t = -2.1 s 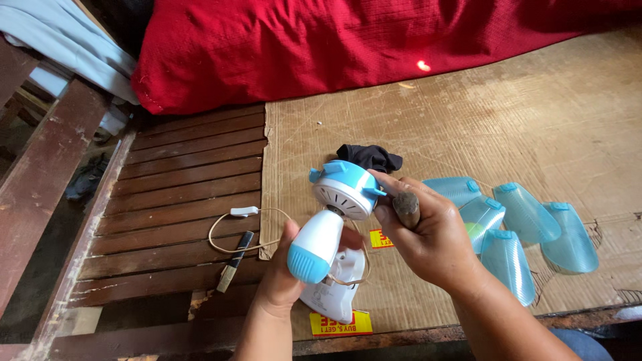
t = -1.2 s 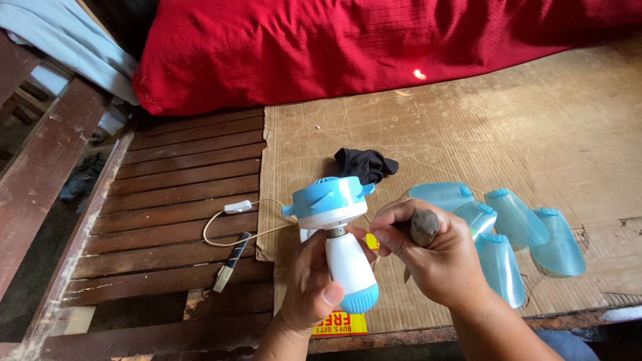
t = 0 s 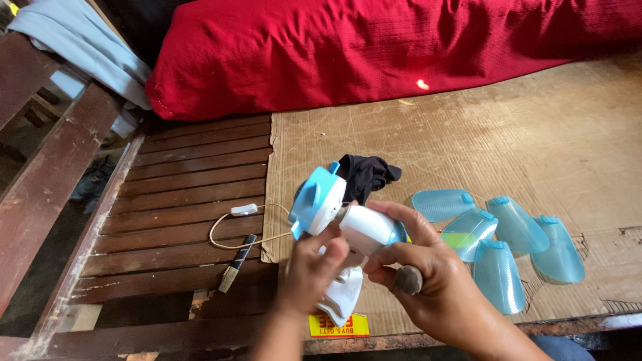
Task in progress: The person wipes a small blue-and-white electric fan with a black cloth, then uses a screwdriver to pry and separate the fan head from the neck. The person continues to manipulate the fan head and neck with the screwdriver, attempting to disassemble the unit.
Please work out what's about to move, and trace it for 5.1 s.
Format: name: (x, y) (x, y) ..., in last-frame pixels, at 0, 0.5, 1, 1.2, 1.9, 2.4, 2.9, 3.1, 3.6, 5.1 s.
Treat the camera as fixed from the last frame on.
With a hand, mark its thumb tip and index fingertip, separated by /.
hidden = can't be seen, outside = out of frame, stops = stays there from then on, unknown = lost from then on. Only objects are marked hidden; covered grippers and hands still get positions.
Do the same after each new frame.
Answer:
blue-and-white clip fan: (353, 229) (338, 243) (335, 244) (337, 246) (370, 263) (390, 258) (396, 257) (397, 259) (397, 257) (396, 254)
wooden-handled knife-like screwdriver tool: (407, 280) (400, 302) (401, 305) (426, 294) (416, 213) (416, 199) (415, 199) (413, 200) (406, 198) (410, 195)
left hand: (340, 245)/(352, 215) (306, 262)/(301, 185) (304, 256)/(300, 190) (310, 256)/(304, 188) (356, 267)/(335, 192) (380, 264)/(344, 194) (383, 263)/(344, 195) (383, 264)/(344, 196) (381, 263)/(343, 195) (382, 256)/(349, 191)
right hand: (371, 277)/(371, 272) (362, 291)/(361, 280) (365, 294)/(363, 288) (376, 290)/(376, 285) (384, 242)/(383, 230) (394, 243)/(391, 232) (394, 243)/(388, 230) (395, 243)/(384, 230) (391, 240)/(380, 227) (391, 236)/(372, 225)

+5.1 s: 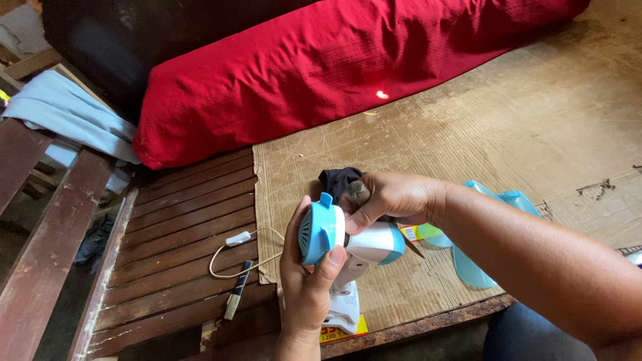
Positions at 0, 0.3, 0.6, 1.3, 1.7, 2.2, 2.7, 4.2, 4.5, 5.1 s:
wooden-handled knife-like screwdriver tool: (360, 194) (363, 193) (364, 194) (363, 195) (356, 195) (364, 200) (366, 198) (486, 205) (482, 206) (480, 206)
right hand: (348, 232)/(334, 226) (348, 230)/(343, 221) (346, 229)/(342, 222) (350, 237)/(350, 223) (350, 238)/(339, 225) (351, 237)/(337, 230) (351, 231)/(340, 229) (541, 203)/(523, 193) (533, 206)/(517, 197) (529, 207)/(513, 195)

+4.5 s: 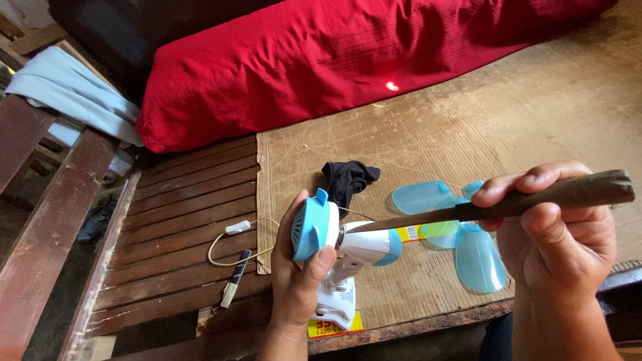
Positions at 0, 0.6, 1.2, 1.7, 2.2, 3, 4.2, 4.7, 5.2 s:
wooden-handled knife-like screwdriver tool: (492, 209) (490, 208) (494, 208) (490, 209) (484, 197) (429, 142) (389, 124) (378, 129) (368, 129)
left hand: (328, 250)/(304, 197) (329, 249)/(306, 196) (329, 250)/(306, 196) (331, 251)/(307, 195) (330, 248)/(306, 195) (327, 247)/(304, 193) (320, 242)/(300, 191) stops
right hand: (548, 211)/(531, 201) (542, 212)/(526, 198) (547, 210)/(533, 199) (541, 212)/(526, 201) (508, 211)/(508, 172) (402, 159)/(415, 142) (360, 150)/(379, 129) (350, 158)/(367, 144) (346, 162)/(358, 135)

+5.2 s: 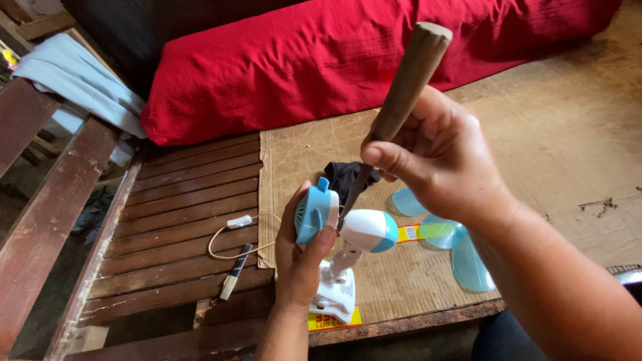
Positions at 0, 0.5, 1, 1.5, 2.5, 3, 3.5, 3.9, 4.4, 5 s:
wooden-handled knife-like screwdriver tool: (388, 122) (388, 122) (387, 126) (396, 130) (391, 130) (390, 129) (386, 133) (374, 131) (386, 134) (389, 138)
left hand: (329, 229)/(308, 186) (330, 232)/(309, 187) (327, 233)/(310, 188) (326, 232)/(308, 187) (335, 235)/(312, 186) (326, 232)/(308, 186) (321, 229)/(302, 184) (322, 228)/(305, 184) (316, 224)/(301, 184) (326, 227)/(306, 184)
right hand: (366, 153)/(377, 129) (392, 122)/outside (400, 102)/(422, 35) (420, 103)/(431, 25) (394, 97)/(406, 102) (393, 104)/(409, 34) (409, 99)/(406, 58) (383, 99)/(386, 48) (388, 101)/(419, 76) (383, 101)/(412, 87)

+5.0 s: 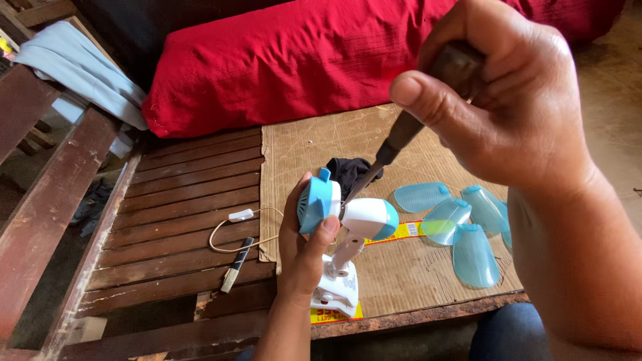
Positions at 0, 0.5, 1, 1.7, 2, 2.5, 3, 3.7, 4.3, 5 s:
blue-and-white clip fan: (347, 223) (346, 222) (348, 222) (345, 221) (349, 224) (343, 231) (335, 233) (329, 232) (312, 233) (303, 229)
wooden-handled knife-like screwdriver tool: (404, 130) (400, 127) (404, 126) (406, 127) (407, 133) (390, 142) (373, 130) (386, 145) (344, 174) (245, 223)
left hand: (332, 221)/(310, 178) (327, 220)/(311, 177) (330, 221)/(311, 178) (324, 218)/(306, 176) (328, 220)/(313, 177) (317, 225)/(306, 180) (307, 225)/(298, 183) (289, 220)/(294, 184) (266, 246)/(278, 182) (265, 243)/(272, 178)
right hand: (401, 92)/(430, 79) (414, 96)/(425, 62) (421, 84)/(427, 55) (403, 90)/(446, 73) (418, 111)/(436, 74) (389, 104)/(412, 75) (370, 75)/(394, 50) (404, 103)/(436, 81) (358, 155)/(389, 117) (276, 235)/(254, 210)

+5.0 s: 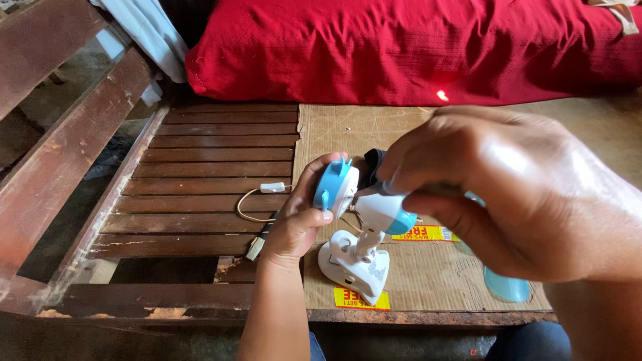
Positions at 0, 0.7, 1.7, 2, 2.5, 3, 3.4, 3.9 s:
wooden-handled knife-like screwdriver tool: (386, 188) (427, 140) (441, 163) (433, 164) (509, 145) (447, 188) (446, 190) (414, 176)
left hand: (324, 220)/(335, 157) (336, 220)/(340, 156) (334, 220)/(339, 155) (335, 219)/(340, 154) (332, 210)/(323, 151) (359, 207)/(347, 192) (340, 203)/(338, 206) (335, 221)/(324, 155)
right hand: (409, 207)/(416, 175) (399, 142)/(423, 119) (458, 145)/(508, 115) (442, 142)/(487, 113) (565, 130)/(592, 116) (510, 175)/(514, 176) (518, 182)/(519, 183) (455, 196)/(454, 197)

